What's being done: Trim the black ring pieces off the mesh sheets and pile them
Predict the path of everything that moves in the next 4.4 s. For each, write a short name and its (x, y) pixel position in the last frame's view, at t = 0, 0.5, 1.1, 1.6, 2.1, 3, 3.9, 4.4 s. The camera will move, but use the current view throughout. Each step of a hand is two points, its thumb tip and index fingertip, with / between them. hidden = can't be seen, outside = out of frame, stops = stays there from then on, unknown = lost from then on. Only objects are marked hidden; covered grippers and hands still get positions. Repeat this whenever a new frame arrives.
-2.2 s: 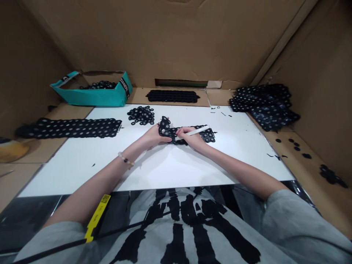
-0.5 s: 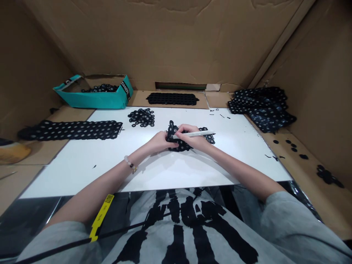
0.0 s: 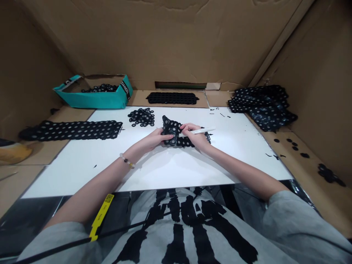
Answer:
white pen-shaped craft knife: (199, 131) (194, 138) (196, 134) (198, 132) (196, 134) stops
left hand: (177, 137)/(174, 135) (175, 138)/(174, 136) (177, 138)/(172, 137) (176, 137)/(172, 136) (176, 137)/(172, 137) (175, 136)/(168, 139) (173, 143)/(169, 139) (173, 142)/(167, 138)
right hand: (184, 131)/(185, 135) (180, 134)/(182, 138) (180, 132)/(181, 137) (183, 130)/(184, 136) (181, 133)/(181, 137) (179, 134)/(180, 138) stops

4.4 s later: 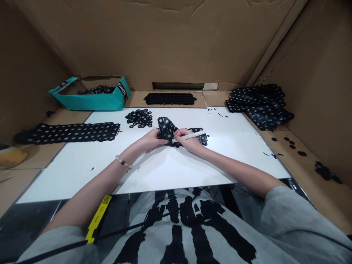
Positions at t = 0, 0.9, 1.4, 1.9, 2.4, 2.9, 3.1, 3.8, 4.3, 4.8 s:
black rubber ring mesh sheet: (171, 133) (170, 133) (170, 133) (176, 135) (177, 138) (174, 134) (173, 134) (174, 135) (172, 134) (169, 133)
white pen-shaped craft knife: (191, 135) (186, 140) (186, 140) (195, 127) (195, 130) (196, 129) (195, 130) (195, 133) (191, 135) (187, 139)
left hand: (171, 143)/(165, 139) (170, 143)/(166, 138) (170, 142)/(167, 137) (169, 143)/(170, 138) (175, 141)/(173, 138) (174, 138)/(173, 133) (173, 138)/(171, 134) stops
right hand: (176, 137)/(178, 141) (174, 138)/(177, 141) (173, 138)/(176, 142) (181, 129)/(183, 133) (178, 129)/(181, 134) (180, 129)/(182, 134) (179, 130)/(181, 135) (179, 134)/(180, 138) (177, 137)/(179, 141) (173, 138)/(175, 141)

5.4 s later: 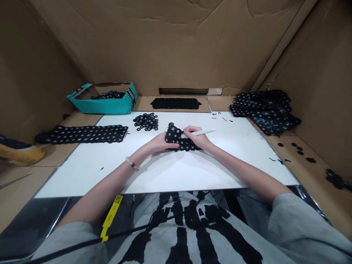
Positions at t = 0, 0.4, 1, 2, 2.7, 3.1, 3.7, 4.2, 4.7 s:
white pen-shaped craft knife: (200, 133) (198, 135) (198, 137) (193, 140) (197, 138) (197, 138) (197, 137) (200, 136) (196, 140)
right hand: (184, 132)/(186, 137) (185, 134)/(187, 139) (184, 135)/(186, 140) (181, 138)/(183, 142) (182, 139)/(183, 144) (182, 140)/(184, 144) (183, 137)/(184, 141) (185, 135)/(187, 139) (182, 137)/(184, 141)

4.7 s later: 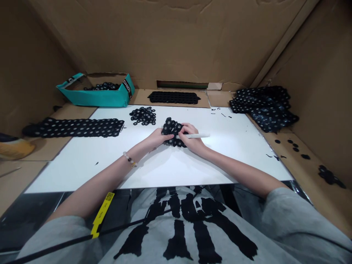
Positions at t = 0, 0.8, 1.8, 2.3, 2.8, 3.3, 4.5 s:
black rubber ring mesh sheet: (174, 132) (173, 131) (171, 127) (171, 128) (170, 126) (170, 125) (174, 124)
white pen-shaped craft knife: (194, 136) (192, 136) (194, 137) (190, 136) (186, 138) (199, 127) (195, 127)
left hand: (176, 136)/(174, 134) (176, 137)/(174, 135) (172, 137)/(168, 132) (170, 136)/(167, 130) (168, 136)/(164, 132) (166, 131)/(161, 125) (176, 134)/(175, 127)
right hand: (180, 133)/(182, 137) (179, 133)/(180, 137) (177, 136)/(177, 136) (175, 137)/(174, 136) (174, 137)/(172, 137) (184, 123)/(183, 122) (181, 125)/(180, 127)

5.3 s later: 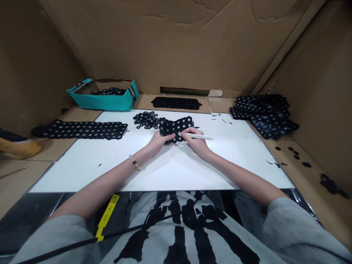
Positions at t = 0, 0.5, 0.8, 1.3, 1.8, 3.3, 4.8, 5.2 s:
left hand: (177, 135)/(174, 132) (178, 136)/(175, 134) (176, 142)/(173, 135) (177, 142)/(174, 136) (176, 141)/(172, 136) (175, 137)/(171, 136) (176, 136)/(173, 134) (176, 141)/(172, 136)

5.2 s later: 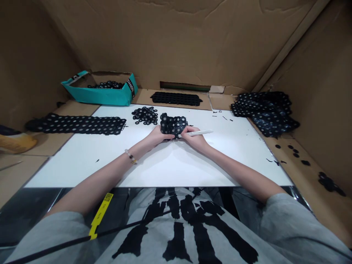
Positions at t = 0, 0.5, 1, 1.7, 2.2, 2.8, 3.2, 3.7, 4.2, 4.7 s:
left hand: (176, 138)/(172, 133) (176, 137)/(172, 133) (174, 136)/(172, 130) (176, 133)/(173, 127) (176, 133)/(172, 127) (177, 134)/(173, 128) (175, 130)/(173, 126) (177, 136)/(174, 132) stops

